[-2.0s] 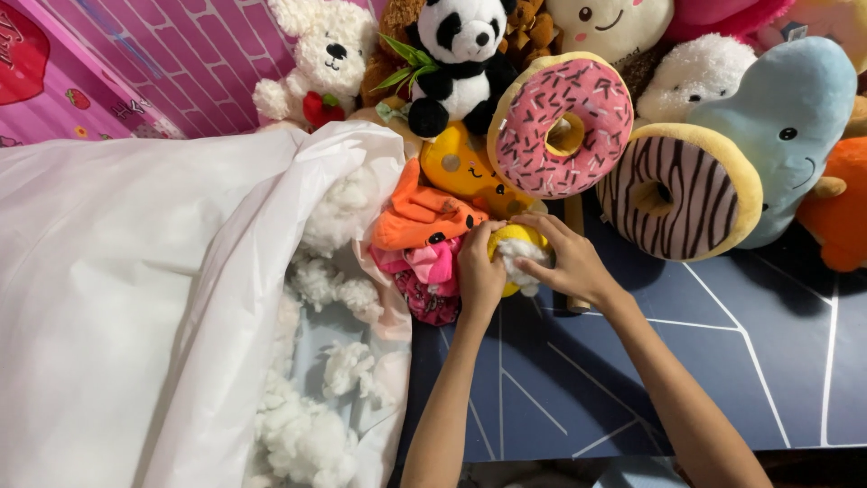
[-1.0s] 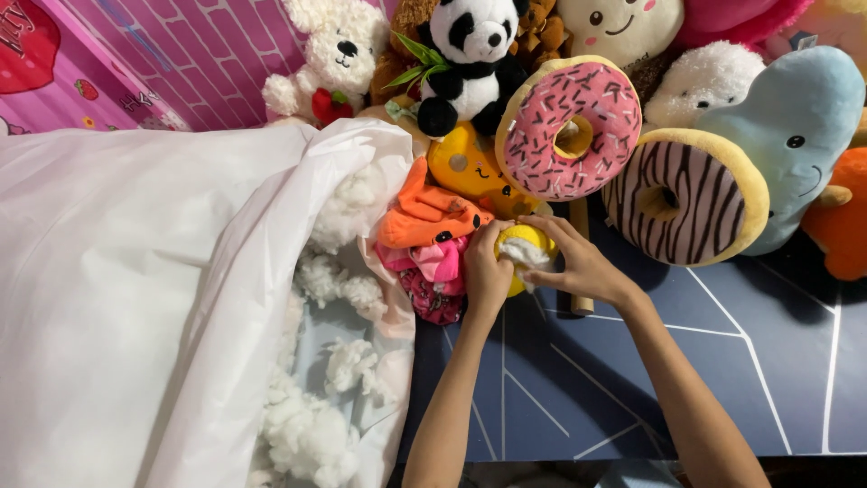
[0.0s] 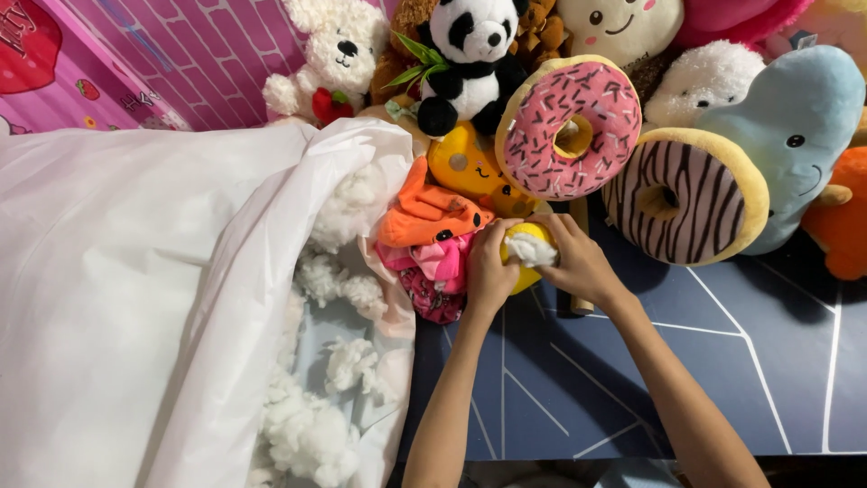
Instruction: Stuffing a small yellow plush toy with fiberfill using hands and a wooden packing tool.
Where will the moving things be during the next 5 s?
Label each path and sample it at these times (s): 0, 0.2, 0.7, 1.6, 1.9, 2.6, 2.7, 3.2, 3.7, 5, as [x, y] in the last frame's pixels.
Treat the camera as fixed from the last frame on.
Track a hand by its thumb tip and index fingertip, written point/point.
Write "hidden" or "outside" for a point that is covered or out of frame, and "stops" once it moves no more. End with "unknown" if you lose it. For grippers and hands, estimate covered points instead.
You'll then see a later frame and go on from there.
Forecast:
left hand: [516, 258]/[522, 223] [508, 257]/[519, 221] [540, 255]/[531, 223] [538, 256]/[534, 225] [519, 255]/[522, 230] [513, 258]/[521, 230] [512, 259]/[522, 231] [524, 262]/[531, 230] [516, 260]/[527, 225] [517, 263]/[539, 228]
right hand: [531, 268]/[529, 222] [533, 263]/[524, 213] [548, 261]/[541, 221] [533, 257]/[538, 223] [530, 270]/[528, 220] [533, 268]/[527, 223] [527, 266]/[525, 220] [538, 265]/[536, 225] [526, 267]/[531, 222] [542, 266]/[540, 227]

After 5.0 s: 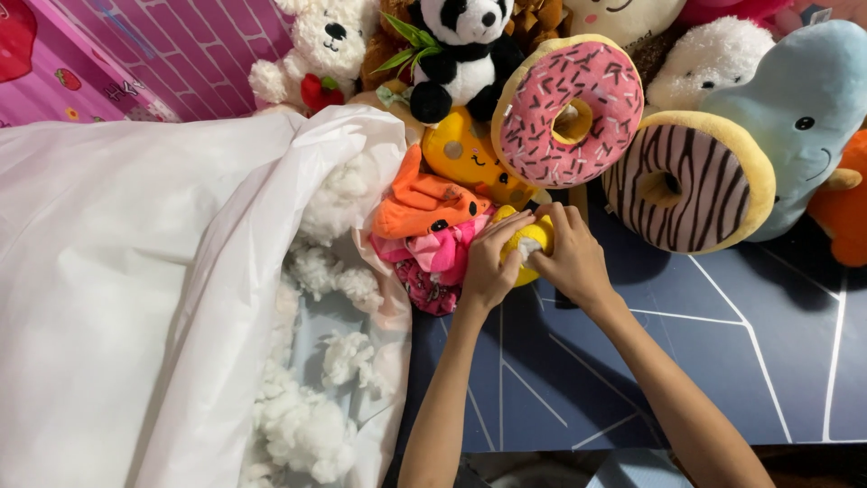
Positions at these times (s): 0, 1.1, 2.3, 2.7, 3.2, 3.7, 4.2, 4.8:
left hand: [515, 255]/[537, 218] [531, 240]/[528, 231] [533, 264]/[534, 207] [539, 263]/[539, 212] stops
right hand: [540, 258]/[539, 218] [536, 238]/[544, 207] [537, 235]/[531, 208] [539, 233]/[535, 209] [552, 237]/[539, 213] [545, 228]/[533, 212] [531, 233]/[526, 216] [535, 242]/[532, 219]

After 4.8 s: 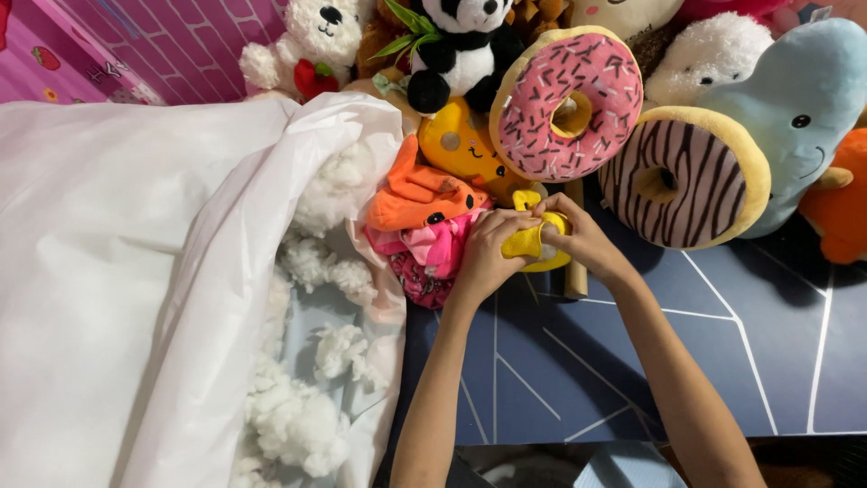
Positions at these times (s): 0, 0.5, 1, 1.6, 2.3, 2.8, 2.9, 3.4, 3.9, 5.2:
small yellow plush toy: [536, 236] [530, 234] [532, 233] [536, 234] [535, 231] [535, 237] [532, 242] [517, 256] [517, 259] [507, 297]
left hand: [538, 260]/[539, 222] [535, 254]/[532, 221] [537, 252]/[533, 217] [541, 250]/[537, 218] [545, 252]/[532, 200] [550, 271]/[522, 194] [547, 272]/[515, 197] [520, 298]/[487, 237] [496, 291]/[456, 238] [296, 455]/[264, 392]
right hand: [534, 235]/[532, 211] [537, 247]/[527, 202] [532, 243]/[522, 205] [532, 231]/[527, 206] [555, 196]/[536, 186] [584, 185]/[555, 178] [582, 186]/[555, 180] [541, 216]/[523, 200] [574, 220]/[537, 193] [406, 342]/[388, 327]

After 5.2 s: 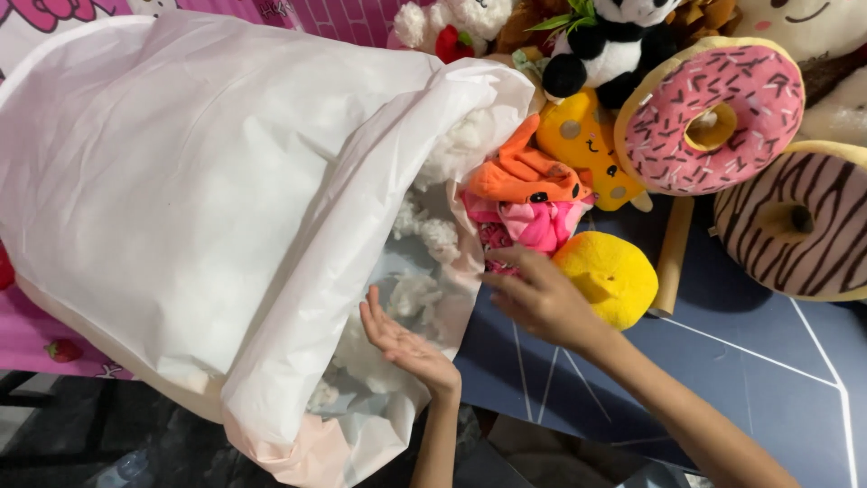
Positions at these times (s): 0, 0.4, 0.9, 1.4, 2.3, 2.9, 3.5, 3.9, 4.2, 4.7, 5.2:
small yellow plush toy: [606, 278] [606, 278] [606, 278] [606, 278] [606, 278] [641, 267] [647, 244] [642, 240] [636, 237] [633, 241] [627, 242]
white fiberfill clump: [413, 296] [401, 291] [435, 268] [461, 252] [583, 209] [690, 247] [662, 219] [639, 238] [639, 233] stops
left hand: [381, 359]/[361, 301] [375, 334]/[356, 303] [405, 322]/[388, 282] [453, 278]/[428, 255] [459, 272]/[456, 252] [608, 299]/[637, 243] [630, 230]/[625, 199] [620, 231]/[630, 211] [633, 258]/[638, 207] [647, 276]/[634, 217] [645, 270]/[635, 232]
right hand: [493, 296]/[482, 276] [425, 307]/[412, 301] [451, 278]/[446, 263] [469, 262]/[465, 251] [589, 226]/[589, 210] [722, 260]/[699, 246] [665, 229]/[684, 220] [638, 240]/[647, 229] [646, 246]/[643, 229] [640, 253]/[635, 209] [642, 253]/[632, 210]

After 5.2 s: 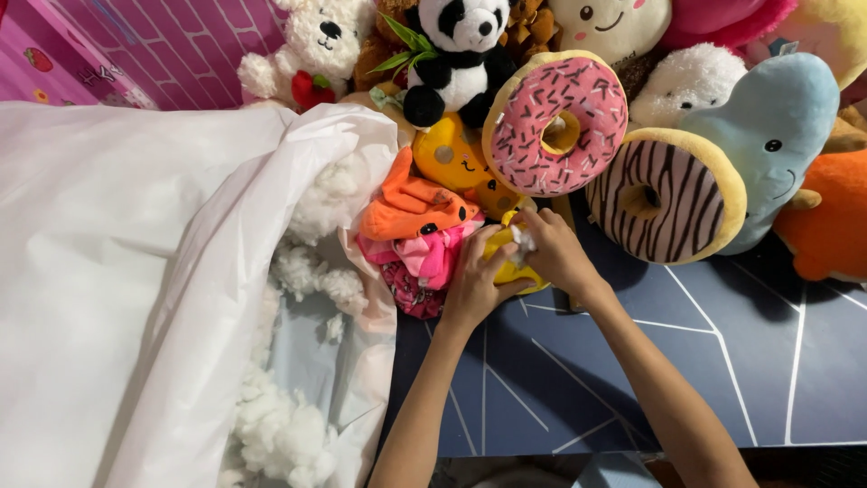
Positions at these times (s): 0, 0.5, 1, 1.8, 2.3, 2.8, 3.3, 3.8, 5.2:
white fiberfill clump: [522, 241] [517, 256] [515, 258] [512, 257] [508, 257] [514, 261] [512, 263] [520, 267] hidden
left hand: [536, 280]/[518, 247] [534, 275]/[508, 258] [538, 278]/[505, 250] [501, 263]/[509, 236] [490, 262]/[510, 232] [504, 262]/[507, 230] [496, 254]/[506, 232] [508, 266]/[521, 240] [487, 263]/[509, 237]
right hand: [533, 259]/[514, 222] [513, 275]/[502, 233] [528, 266]/[510, 229] [515, 263]/[514, 243] [504, 264]/[510, 242] [514, 257]/[522, 240] [510, 257]/[517, 241] [519, 254]/[529, 241] [506, 267]/[509, 235]

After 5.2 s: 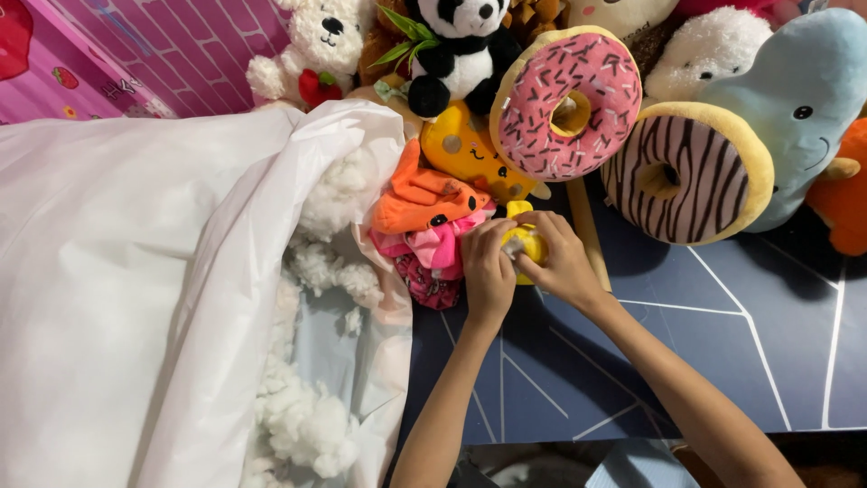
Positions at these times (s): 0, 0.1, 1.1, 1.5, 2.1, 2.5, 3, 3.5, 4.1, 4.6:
small yellow plush toy: [522, 245] [523, 245] [523, 244] [521, 247] [532, 246] [545, 239] [521, 222] [521, 222] [528, 230] [530, 239]
small white fiberfill tuft: hidden hidden hidden hidden hidden [577, 264] hidden hidden [557, 284] [579, 268]
left hand: [495, 251]/[516, 224] [502, 253]/[519, 219] [515, 246]/[515, 222] [510, 252]/[514, 232] [535, 264]/[531, 219] [551, 269]/[536, 219] [534, 245]/[491, 195] [534, 245]/[493, 194] [542, 256]/[509, 200] [536, 262]/[521, 204]
right hand: [514, 254]/[517, 222] [521, 251]/[522, 220] [525, 247]/[520, 227] [517, 251]/[517, 234] [570, 210]/[554, 225] [626, 191]/[604, 229] [573, 214]/[563, 238] [559, 283]/[546, 258] [560, 274]/[548, 270] [592, 271]/[578, 252]

